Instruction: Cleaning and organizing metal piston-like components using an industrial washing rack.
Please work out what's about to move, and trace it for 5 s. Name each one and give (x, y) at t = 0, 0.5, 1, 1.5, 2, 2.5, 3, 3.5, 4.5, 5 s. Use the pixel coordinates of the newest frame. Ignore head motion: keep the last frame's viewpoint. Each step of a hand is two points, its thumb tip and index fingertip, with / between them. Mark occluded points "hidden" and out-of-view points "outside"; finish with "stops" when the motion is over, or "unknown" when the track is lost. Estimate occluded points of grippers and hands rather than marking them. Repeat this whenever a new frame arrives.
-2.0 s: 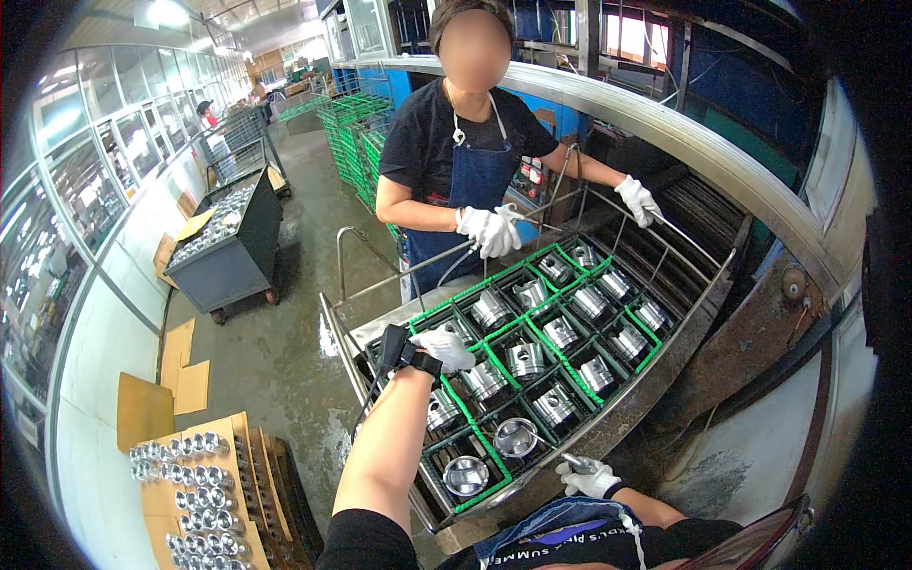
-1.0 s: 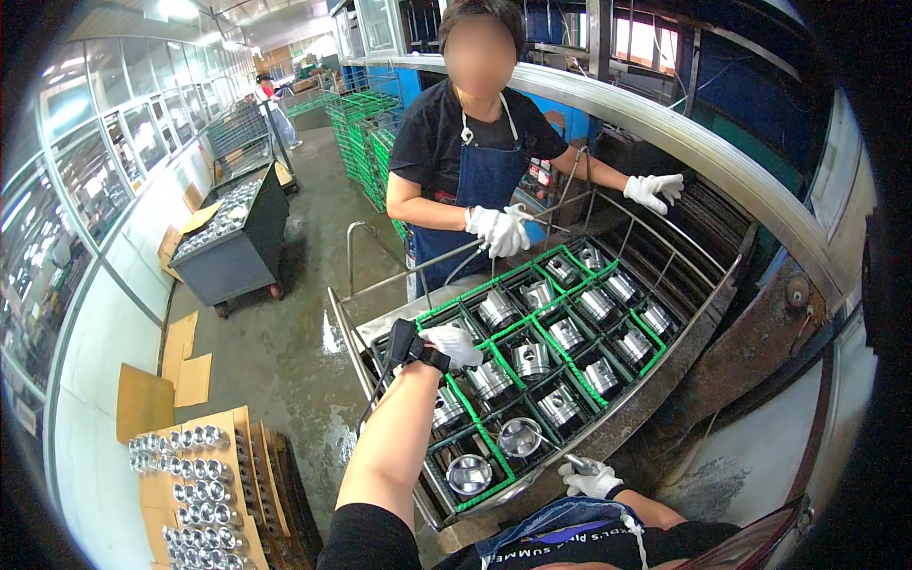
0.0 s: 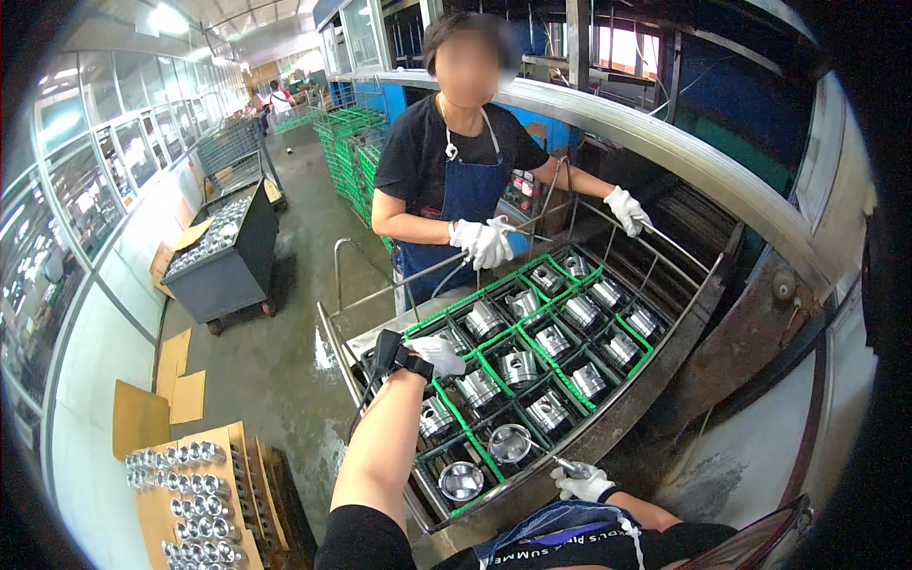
left hand: (456, 360)/(448, 363) (459, 366)/(445, 365) (455, 358)/(448, 361) (457, 362)/(443, 361) (453, 360)/(436, 363) (441, 357)/(431, 358) (451, 361)/(438, 364) (428, 356)/(411, 357) (438, 356)/(437, 359) (453, 356)/(446, 358)

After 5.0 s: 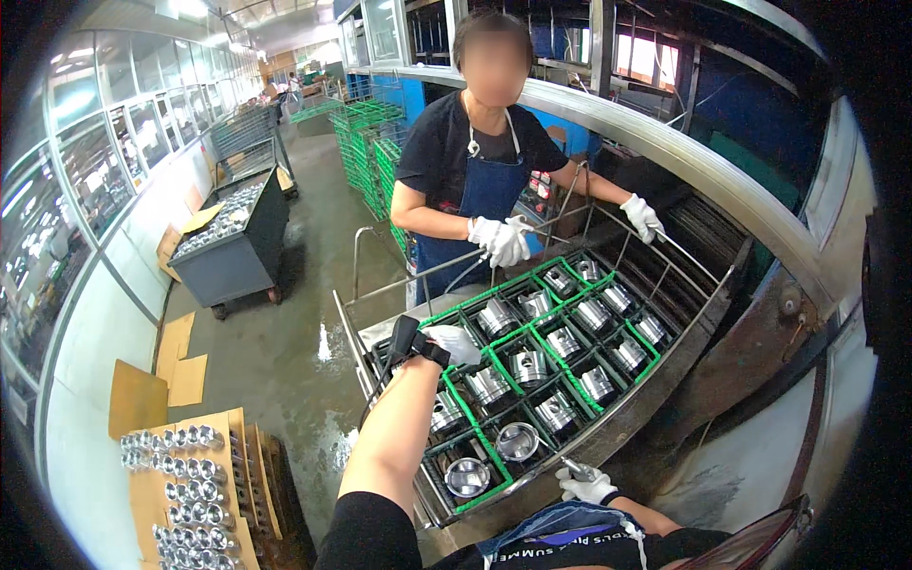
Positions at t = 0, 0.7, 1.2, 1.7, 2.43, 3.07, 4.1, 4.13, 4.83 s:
metal air blow gun: (579, 470) (577, 470) (571, 470) (697, 395) (641, 363) (658, 355) (644, 416) (644, 413) (665, 401)
left hand: (461, 353)/(454, 355) (480, 355)/(466, 352) (456, 353)/(449, 346) (484, 405)/(467, 378) (580, 445)/(560, 444) (595, 435)/(572, 444) (551, 424)/(534, 418) (552, 425)/(534, 417) (598, 383)/(576, 376)
right hand: (563, 485)/(562, 475) (563, 484)/(567, 472) (562, 482)/(558, 476) (685, 410)/(677, 403) (633, 376)/(631, 363) (649, 372)/(641, 356) (644, 421)/(642, 422) (642, 425)/(638, 424) (660, 425)/(661, 422)

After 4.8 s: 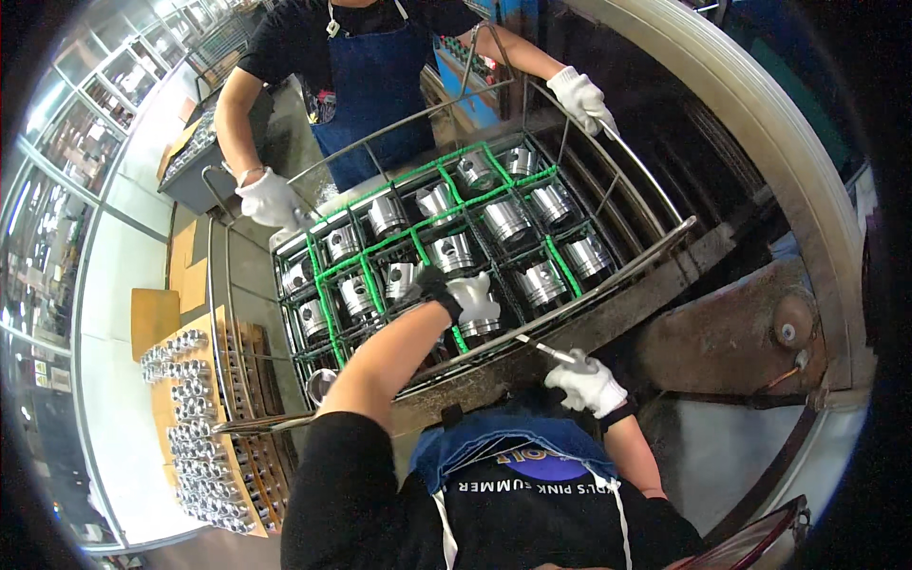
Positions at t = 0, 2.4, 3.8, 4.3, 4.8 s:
metal air blow gun: (570, 361) (505, 308) (465, 314) (547, 388) (411, 399)
silver metal piston: (453, 254) (442, 249) (425, 248) stops
left hand: (495, 310)/(477, 293) (456, 258)/(448, 260) (322, 240)/(303, 243) (208, 310)/(200, 307) (259, 352)/(248, 348)
right hand: (550, 391)/(557, 386) (503, 327)/(499, 315) (467, 350)/(463, 339) (543, 407)/(548, 407) (406, 420)/(416, 406)

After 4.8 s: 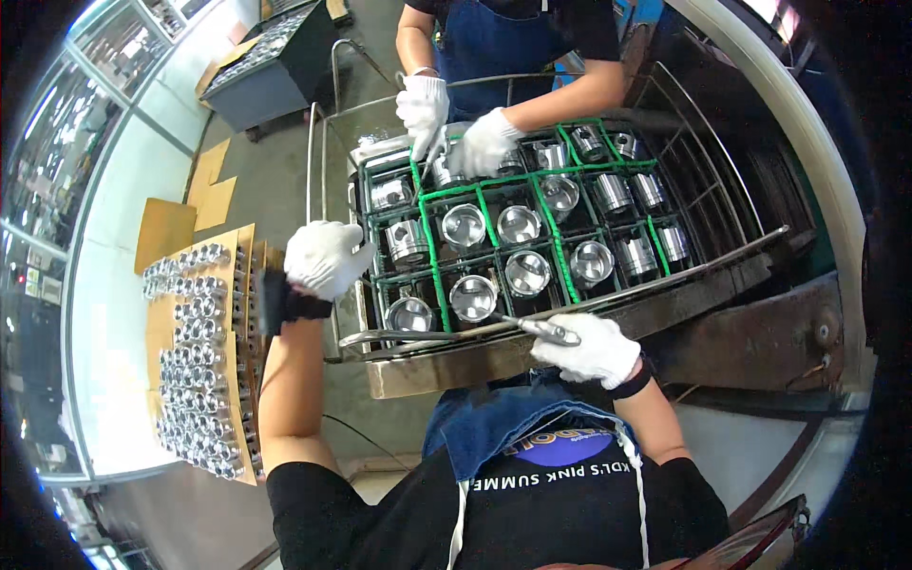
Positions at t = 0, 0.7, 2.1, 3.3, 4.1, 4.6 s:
metal air blow gun: (547, 332) (582, 361) (689, 334) (672, 326) (680, 377) (696, 334)
silver metal piston: (636, 255) (636, 255) (596, 263) (476, 223) (439, 243) (439, 243)
silver metal piston: (673, 242) (673, 242) (673, 242) (673, 242) (646, 256) (642, 229)
left hand: (363, 255)/(346, 249) (394, 378)/(375, 371) (631, 269)/(621, 270) (566, 204)/(541, 210) (645, 263)/(644, 255) (656, 224)/(640, 231)
right hand: (542, 352)/(545, 342) (585, 378)/(584, 374) (676, 367)/(679, 357) (661, 349)/(655, 348) (672, 383)/(669, 379) (688, 340)/(680, 340)

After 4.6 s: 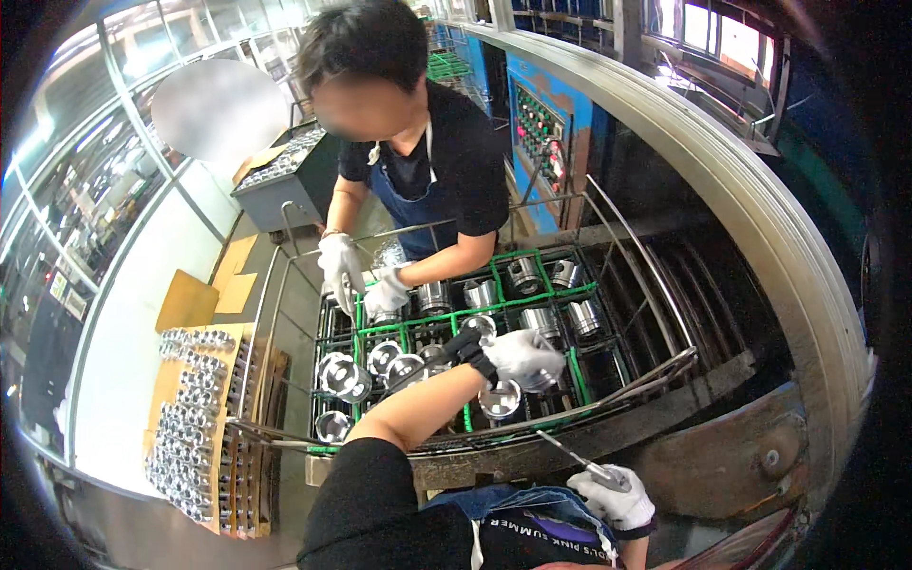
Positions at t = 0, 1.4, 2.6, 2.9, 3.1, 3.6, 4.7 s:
metal air blow gun: (601, 473) (290, 393) (277, 424) (298, 393) (297, 403) (299, 448) hidden
silver metal piston: (539, 369) hidden (411, 375) stops
left hand: (561, 362)/(552, 368) (244, 454)/(234, 439) (273, 424)/(275, 403) (274, 423)/(275, 401) (273, 424)/(276, 402) (278, 420)/(281, 399) (271, 405)/(274, 394)
right hand: (585, 480)/(583, 478) (376, 393)/(383, 386) (356, 427)/(367, 418) (378, 393)/(392, 386) (380, 398)/(392, 384) (412, 464)/(400, 441) unknown

